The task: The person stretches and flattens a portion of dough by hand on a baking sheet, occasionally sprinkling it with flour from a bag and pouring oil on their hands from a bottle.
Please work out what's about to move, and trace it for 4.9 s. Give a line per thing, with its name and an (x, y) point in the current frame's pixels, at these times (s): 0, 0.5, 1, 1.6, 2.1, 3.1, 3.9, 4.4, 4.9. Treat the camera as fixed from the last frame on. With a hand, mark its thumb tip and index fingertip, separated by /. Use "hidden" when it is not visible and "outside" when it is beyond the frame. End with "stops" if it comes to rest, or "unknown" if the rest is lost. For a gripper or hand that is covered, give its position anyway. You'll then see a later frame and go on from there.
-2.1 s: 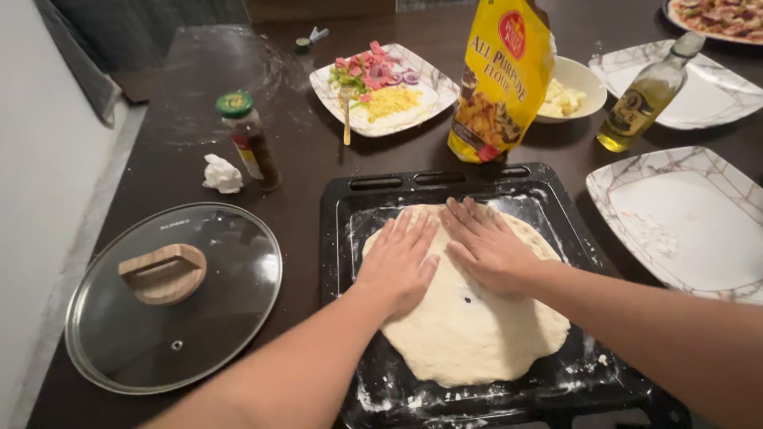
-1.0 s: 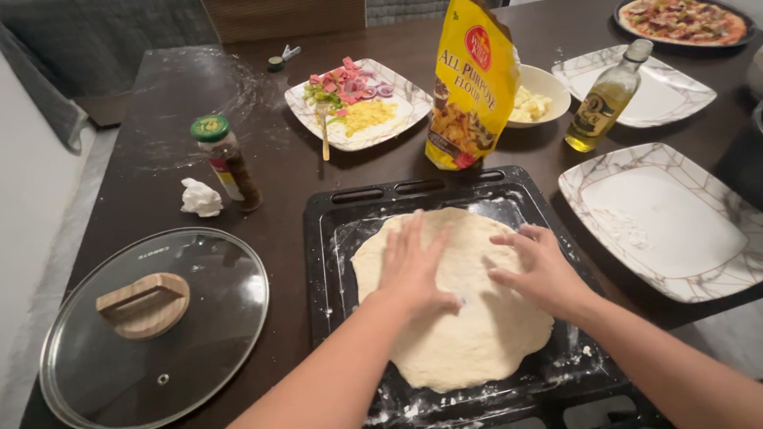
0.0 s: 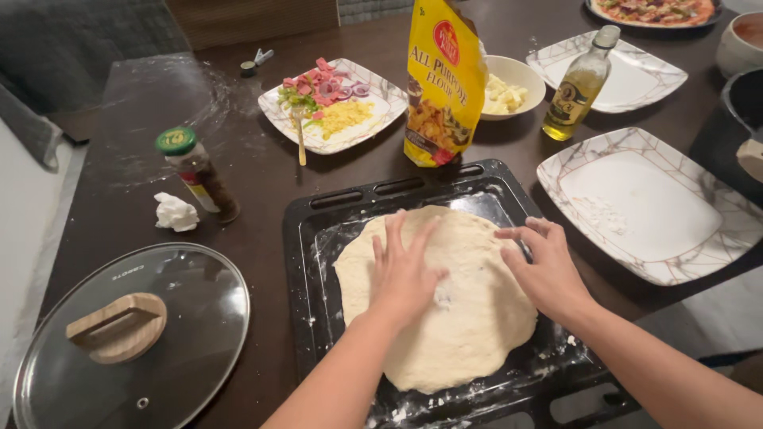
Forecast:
left hand: (447, 278)/(434, 219) (448, 265)/(431, 220) (447, 294)/(423, 224) (455, 299)/(417, 233) (404, 235)/(405, 206) (377, 287)/(349, 252) (422, 303)/(404, 258) (452, 352)/(422, 291) (426, 386)/(448, 351)
right hand: (505, 253)/(501, 236) (487, 268)/(494, 220) (478, 260)/(490, 202) (471, 272)/(474, 216) (597, 227)/(611, 211) (438, 306)/(416, 266) (451, 293)/(446, 252) (483, 318)/(476, 259) (529, 299)/(507, 254)

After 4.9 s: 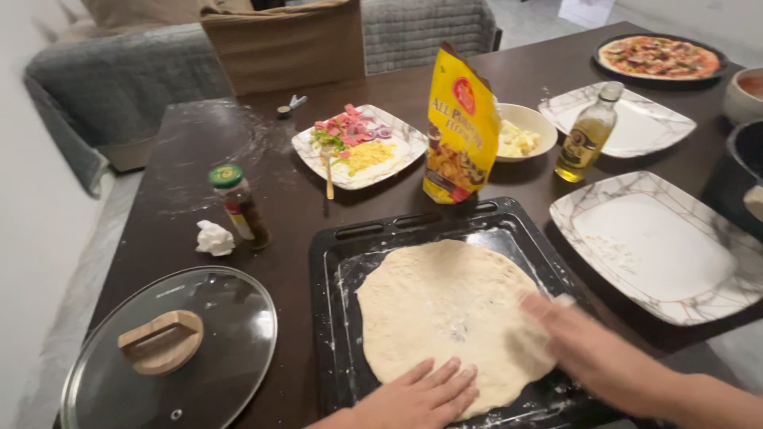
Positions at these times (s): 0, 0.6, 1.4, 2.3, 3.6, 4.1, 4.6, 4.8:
flat round pizza dough: (455, 327) (460, 330) (461, 333) (457, 332) (468, 335) (465, 329) (464, 320) (473, 325)
left hand: (450, 422)/(472, 387) (447, 422)/(440, 367) (455, 397)/(443, 344) (446, 343)/(442, 308) (443, 294)/(444, 266) (472, 320)/(470, 279) (488, 314)/(477, 273) (495, 317)/(488, 279)
right hand: (552, 338)/(529, 292) (503, 413)/(467, 372) (499, 400)/(486, 346) (489, 340)/(465, 296) (487, 312)/(470, 272) (511, 267)/(491, 233) (553, 279)/(555, 240) (571, 295)/(578, 256)

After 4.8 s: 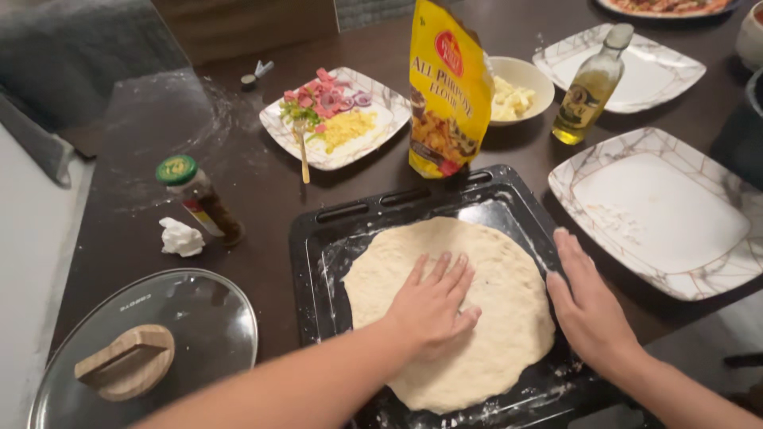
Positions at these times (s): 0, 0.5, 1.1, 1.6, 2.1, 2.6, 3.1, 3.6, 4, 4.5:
left hand: (472, 305)/(465, 262) (482, 293)/(478, 245) (485, 299)/(493, 256) (506, 308)/(497, 251) (501, 357)/(468, 302) (417, 321)/(378, 281) stops
right hand: (553, 276)/(560, 232) (553, 282)/(557, 239) (573, 285)/(577, 245) (573, 278)/(577, 240) (502, 292)/(492, 246) (474, 294)/(455, 239) (471, 257)/(460, 237) (440, 236)/(447, 253) (457, 200)/(465, 223) (455, 185)/(451, 193)

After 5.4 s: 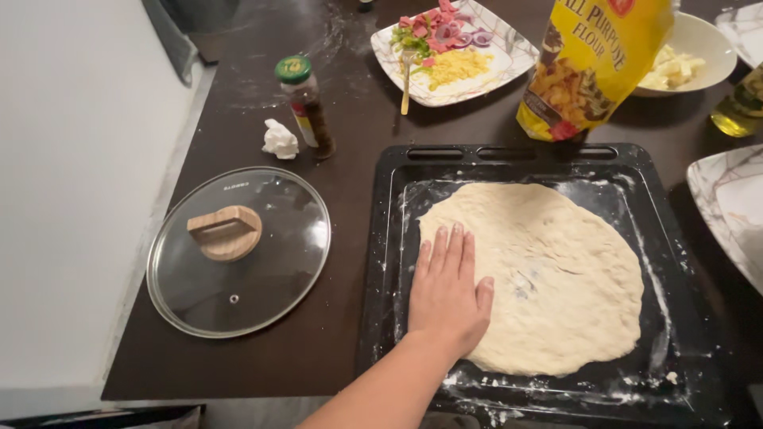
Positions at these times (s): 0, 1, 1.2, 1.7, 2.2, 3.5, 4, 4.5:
right hand: (704, 173)/(704, 198) (564, 174)/(572, 197) (545, 168)/(553, 189) (528, 157)/(534, 180) (565, 172)/(572, 190) (522, 191)/(534, 218) (507, 205)/(515, 231) (501, 225)/(503, 253)

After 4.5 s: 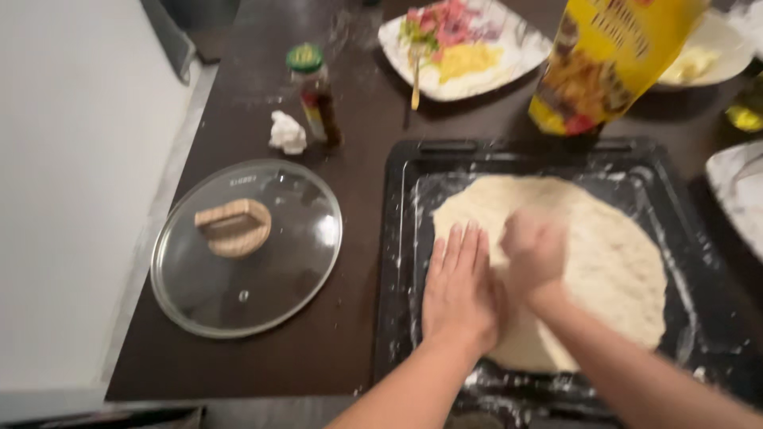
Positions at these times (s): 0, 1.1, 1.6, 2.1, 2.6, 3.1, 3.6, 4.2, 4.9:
flat round pizza dough: (548, 274) (527, 267) (523, 248) (522, 272) (531, 278) (527, 273) (520, 270) (527, 272) (531, 275)
left hand: (493, 276)/(477, 227) (541, 282)/(529, 230) (522, 291)/(514, 239) (500, 293)/(472, 236) (484, 238)/(472, 205) (470, 213)/(472, 189) (538, 221)/(534, 179) (509, 217)/(499, 174) (494, 224)/(480, 179)
right hand: (512, 219)/(515, 248) (607, 234)/(592, 203) (554, 293)/(554, 244) (562, 319)/(556, 261) (571, 317)/(561, 262) (588, 321)/(572, 262) (585, 313)/(572, 257) (536, 219)/(525, 179) (590, 228)/(580, 185)

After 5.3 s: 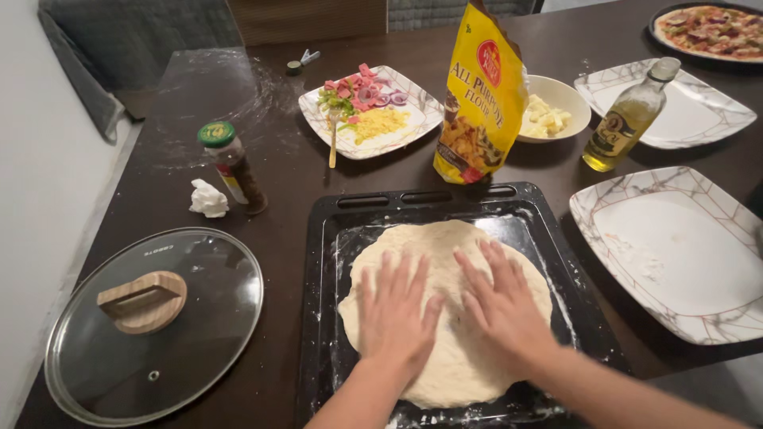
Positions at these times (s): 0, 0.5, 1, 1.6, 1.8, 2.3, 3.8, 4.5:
glass olive oil bottle: (627, 119) (627, 119) (627, 119) (627, 119) (627, 119) (627, 119) (633, 116) (614, 143)
left hand: (438, 298)/(420, 254) (364, 274)/(365, 243) (345, 292)/(350, 246) (337, 266)/(342, 244) (371, 265)/(385, 255) (402, 261)/(411, 247) (474, 230)/(491, 219) (521, 180)/(540, 174)
right hand: (465, 296)/(461, 251) (511, 300)/(492, 285) (363, 366)/(346, 335) (491, 247)/(489, 225) (555, 197)/(546, 194) (669, 186)/(641, 188) (638, 117)/(611, 121) (619, 120)/(606, 146)

